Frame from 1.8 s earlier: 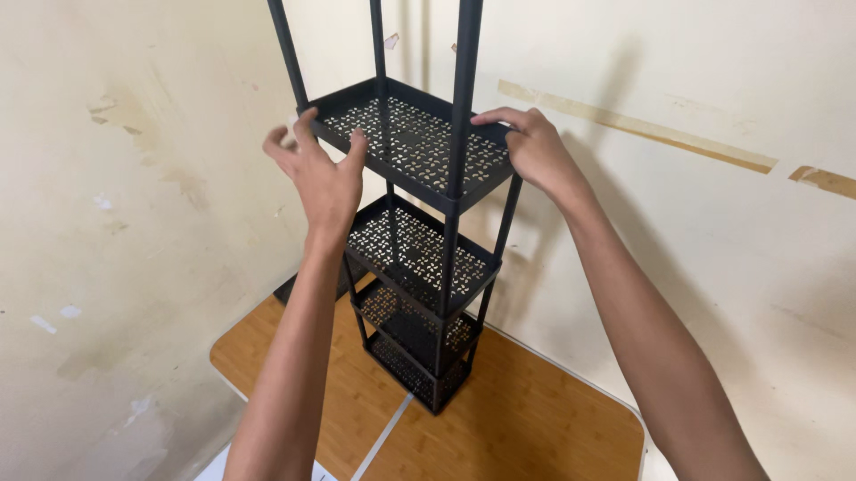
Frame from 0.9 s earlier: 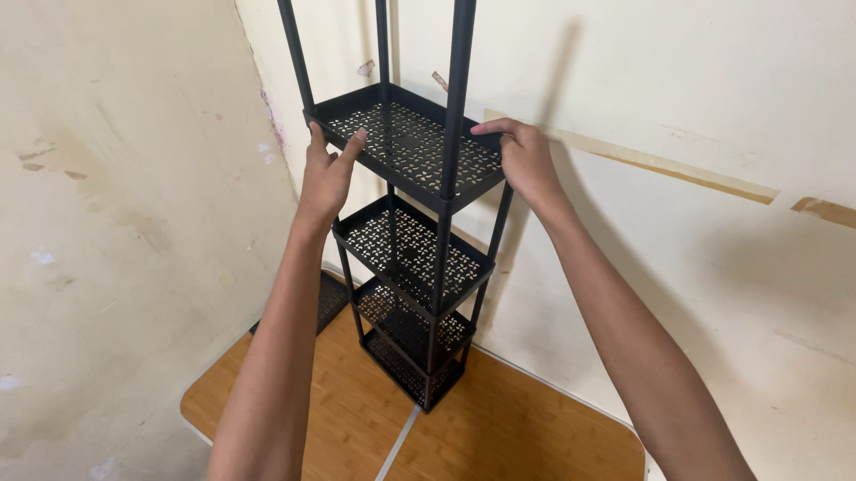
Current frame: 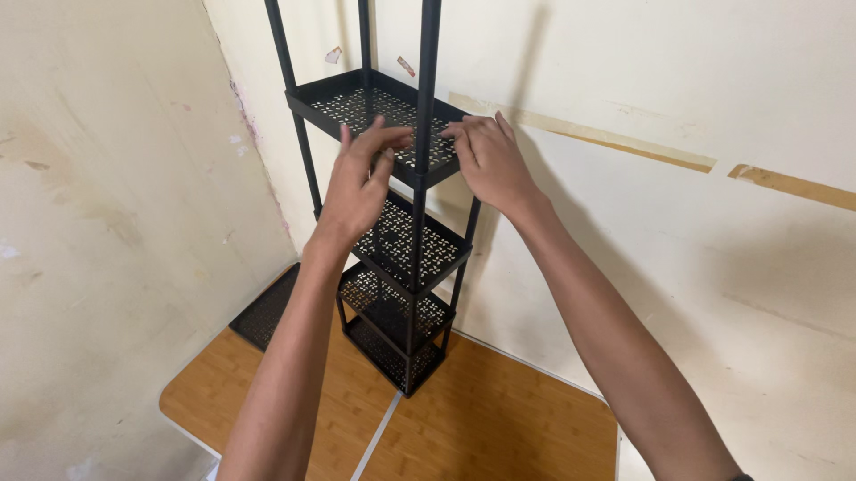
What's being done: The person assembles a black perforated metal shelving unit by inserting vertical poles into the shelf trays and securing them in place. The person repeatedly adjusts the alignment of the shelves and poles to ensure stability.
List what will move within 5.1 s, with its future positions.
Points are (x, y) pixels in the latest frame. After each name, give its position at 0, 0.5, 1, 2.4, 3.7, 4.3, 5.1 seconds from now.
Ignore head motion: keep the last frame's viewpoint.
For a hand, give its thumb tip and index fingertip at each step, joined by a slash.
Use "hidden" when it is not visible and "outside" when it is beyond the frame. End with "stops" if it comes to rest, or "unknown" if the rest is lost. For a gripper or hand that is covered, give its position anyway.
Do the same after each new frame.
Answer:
black pole: (427, 73) (400, 73) (404, 74) (410, 77) (408, 75) (402, 76) (389, 76)
left hand: (390, 146)/(409, 128) (413, 153)/(407, 136) (416, 155)/(403, 141) (418, 146)/(412, 127) (412, 151)/(408, 132) (413, 148)/(406, 132) (399, 144)/(403, 139)
right hand: (461, 132)/(448, 135) (446, 129)/(448, 115) (446, 130)/(447, 116) (445, 131)/(446, 116) (444, 130)/(444, 115) (441, 131)/(442, 114) (428, 137)/(434, 155)

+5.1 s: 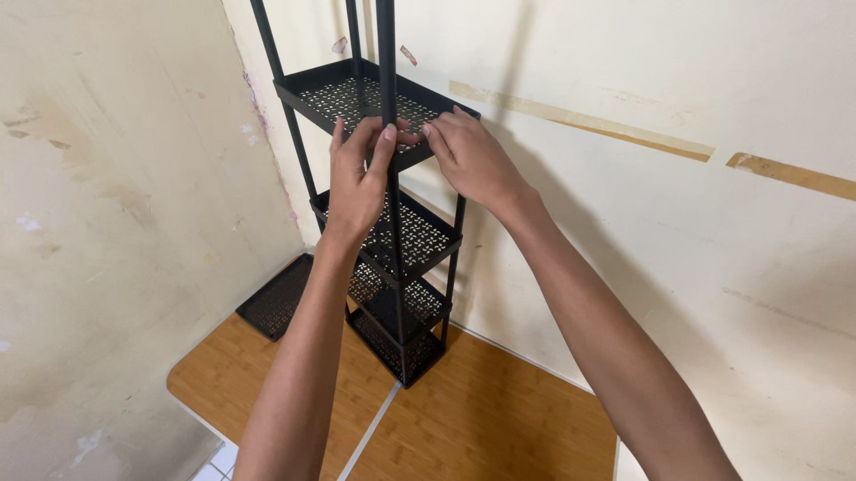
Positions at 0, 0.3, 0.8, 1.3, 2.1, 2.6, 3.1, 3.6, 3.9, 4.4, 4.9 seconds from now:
black perforated shelving unit: (393, 227) (397, 228) (404, 231) (401, 231) (397, 231) (398, 228) (401, 225) (416, 238) stops
black pole: (387, 64) (391, 66) (402, 66) (405, 70) (396, 65) (391, 59) (353, 42) (313, 44) (309, 69) (265, 124) (238, 173)
left hand: (397, 131)/(402, 127) (402, 134)/(401, 135) (416, 164)/(403, 131) (410, 150)/(409, 138) (411, 144)/(393, 140) (414, 141)/(391, 135) (392, 119)/(374, 123) (334, 129)/(341, 123) (310, 146)/(312, 136) (247, 173)/(246, 163) (211, 206)/(206, 193)
right hand: (427, 127)/(435, 145) (424, 114)/(411, 120) (397, 128)/(409, 109) (405, 131)/(407, 108) (412, 153)/(415, 145) (405, 173)/(416, 142) (421, 144)/(422, 137) (363, 116)/(360, 91) (311, 107)/(319, 56) (296, 103)/(294, 60) (280, 157)/(281, 124)

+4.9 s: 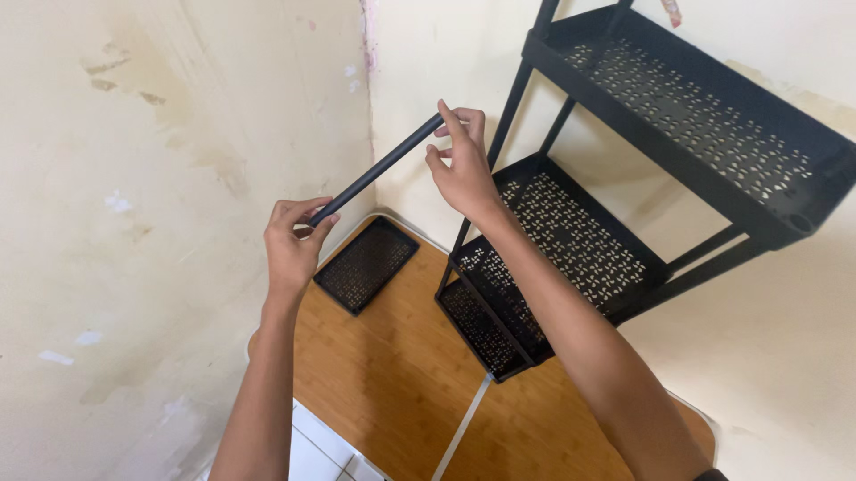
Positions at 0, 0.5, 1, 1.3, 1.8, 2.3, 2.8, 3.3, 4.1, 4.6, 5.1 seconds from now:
black perforated shelving unit: (568, 240) (568, 240) (568, 240) (568, 240) (568, 240) (568, 240) (568, 240) (563, 232) (556, 230) (548, 224) (548, 226)
black pole: (376, 171) (325, 200) (352, 230) (365, 246) (369, 249) (390, 270) stops
black pole: (546, 13) (546, 13) (546, 13) (546, 13) (546, 13) (546, 13) (546, 13) outside outside outside outside
left hand: (338, 216)/(330, 197) (299, 239)/(289, 224) (325, 256)/(321, 246) (341, 270)/(338, 260) (345, 269)/(341, 260) (353, 215)/(350, 198) (462, 107)/(451, 62) (599, 63)/(573, 23) (559, 62)/(573, 19) (553, 39)/outside (565, 40)/(558, 3)
right hand: (430, 149)/(438, 100) (383, 185)/(385, 155) (397, 212)/(401, 201) (403, 233)/(404, 218) (397, 240)/(395, 217) (366, 197)/(362, 168) (457, 102)/(473, 25) (734, 185)/(688, 126) (618, 119)/(606, 102) (585, 116)/(572, 90) (585, 119)/(573, 92)

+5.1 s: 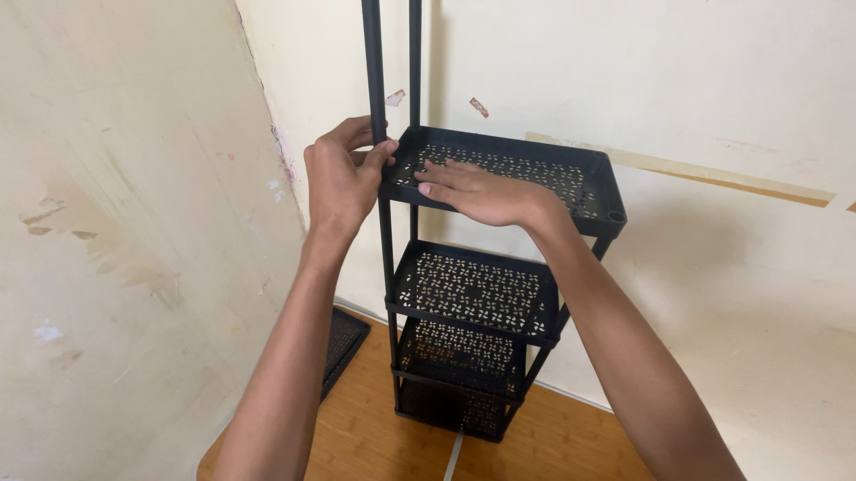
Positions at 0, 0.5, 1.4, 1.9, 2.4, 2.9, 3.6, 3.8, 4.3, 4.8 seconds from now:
left hand: (388, 143)/(379, 122) (384, 150)/(381, 126) (385, 152)/(371, 127) (382, 155)/(368, 126) (381, 154)/(366, 121) (374, 153)/(364, 118) (377, 157)/(374, 126) (381, 155)/(381, 130) (380, 147)/(384, 130) (381, 157)/(378, 120)
right hand: (421, 189)/(426, 173) (423, 182)/(436, 169) (412, 206)/(440, 171) (432, 176)/(431, 173) (437, 246)/(433, 169) (441, 222)/(441, 181) (435, 224)/(435, 168) (436, 225)/(427, 175) (420, 229)/(443, 167) (420, 227)/(433, 156)

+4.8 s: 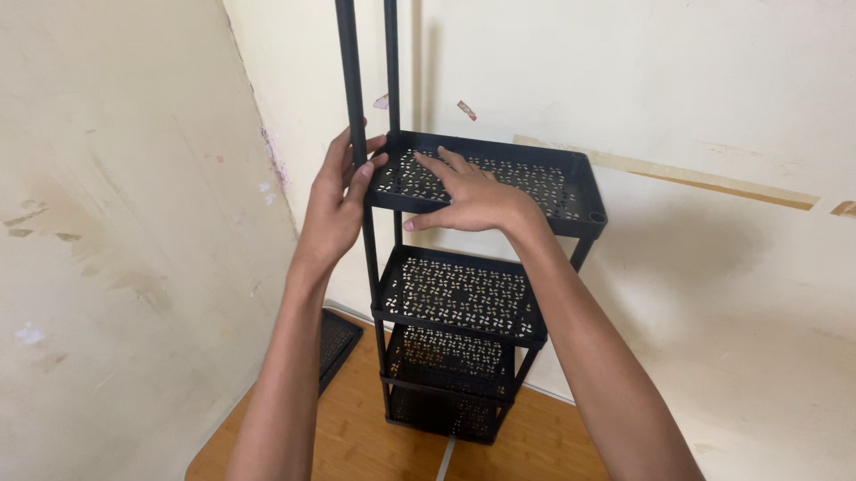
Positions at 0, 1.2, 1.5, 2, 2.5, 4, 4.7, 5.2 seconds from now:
black pole: (350, 65) (352, 88) (353, 87) (353, 81) (352, 89) (353, 68) stops
left hand: (366, 160)/(363, 123) (367, 164)/(354, 141) (369, 155)/(364, 129) (370, 162)/(363, 137) (368, 170)/(355, 127) (365, 151)/(362, 126) (370, 160)/(359, 144) (370, 158)/(361, 139)
right hand: (407, 229)/(421, 158) (409, 231)/(428, 172) (410, 232)/(430, 172) (411, 230)/(429, 171) (409, 231)/(437, 171) stops

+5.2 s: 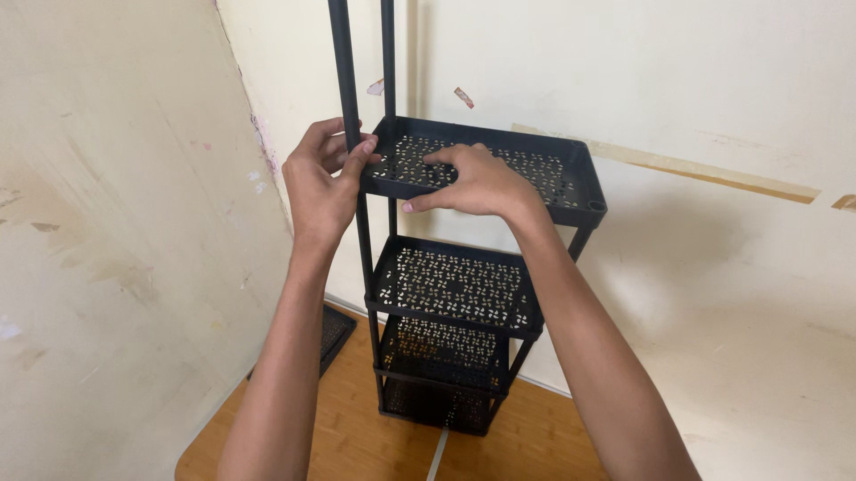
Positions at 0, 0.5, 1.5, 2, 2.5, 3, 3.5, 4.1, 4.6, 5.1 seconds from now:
left hand: (365, 146)/(356, 127) (350, 129)/(368, 120) (361, 146)/(348, 117) (354, 148)/(359, 125) (360, 142)/(360, 116) (360, 133)/(356, 112) (362, 142)/(357, 120) (357, 130)/(350, 104) (360, 137)/(351, 102) (361, 141)/(350, 106)
right hand: (408, 219)/(436, 165) (410, 220)/(437, 165) (406, 221)/(434, 165) (404, 220)/(434, 163) (404, 222)/(428, 168) (403, 223)/(433, 165) (404, 223)/(435, 165) (405, 224)/(433, 163) (406, 220)/(420, 169) (406, 220)/(416, 173)

